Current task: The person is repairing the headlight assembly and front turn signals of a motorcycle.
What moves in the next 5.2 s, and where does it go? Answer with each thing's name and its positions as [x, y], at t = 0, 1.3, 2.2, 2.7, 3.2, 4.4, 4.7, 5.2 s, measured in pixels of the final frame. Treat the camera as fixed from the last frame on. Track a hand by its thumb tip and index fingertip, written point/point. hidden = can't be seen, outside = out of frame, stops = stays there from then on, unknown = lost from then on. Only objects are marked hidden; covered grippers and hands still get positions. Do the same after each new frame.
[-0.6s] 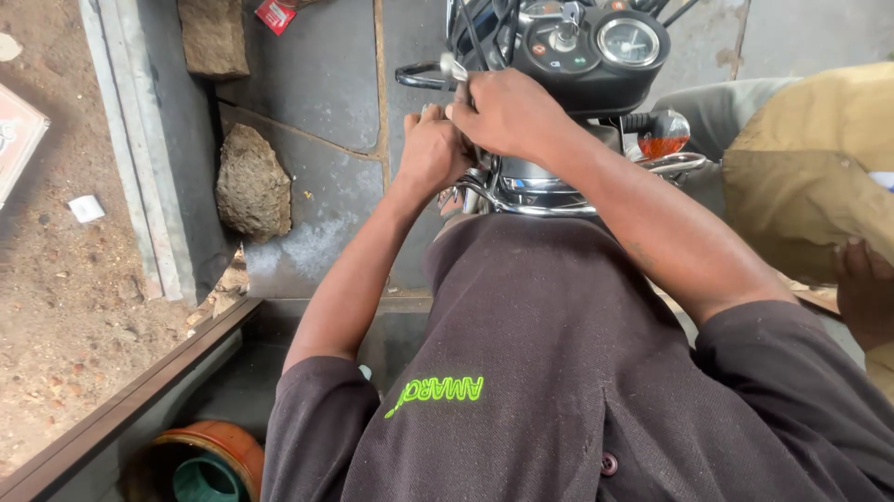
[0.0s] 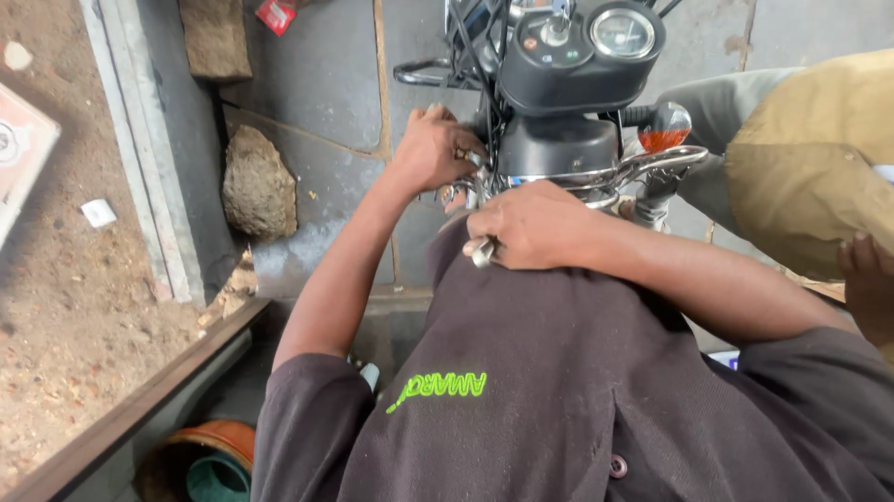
metal socket wrench: [478, 223] [482, 224] [455, 112] [471, 217] [460, 120] [495, 152] [476, 131] [502, 225]
left hand: [469, 169]/[478, 157] [476, 175]/[489, 164] [476, 172]/[478, 156] [474, 181]/[481, 171] [473, 176]/[477, 159] [474, 176]/[484, 167] [484, 182]/[477, 175] [490, 189]/[497, 178]
right hand: [472, 246]/[489, 236] [479, 245]/[485, 231] [446, 120]/[475, 123] [460, 236]/[482, 224] [449, 134]/[470, 138] [480, 132]/[498, 160] [470, 116]/[499, 132] [498, 222]/[513, 229]

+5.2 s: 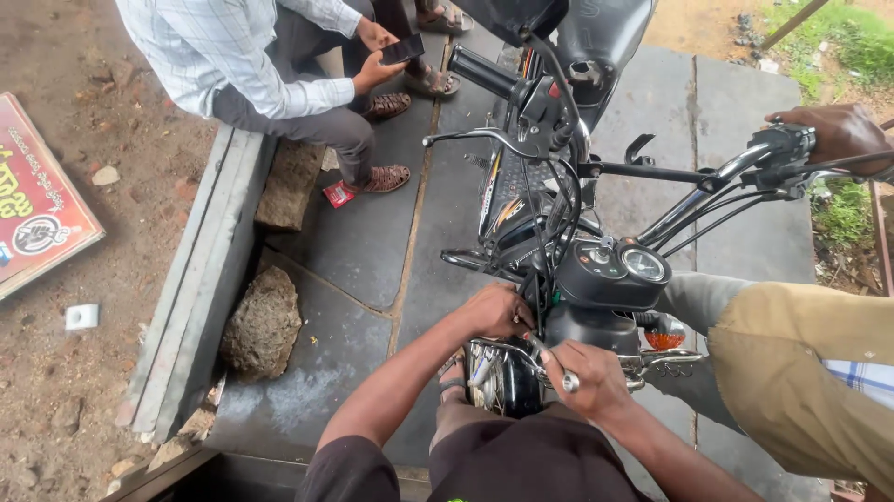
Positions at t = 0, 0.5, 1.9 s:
metal socket wrench: [549, 360] [540, 377] [553, 294]
right hand: [547, 356]/[557, 364] [535, 378]/[543, 380] [549, 275]/[559, 292]

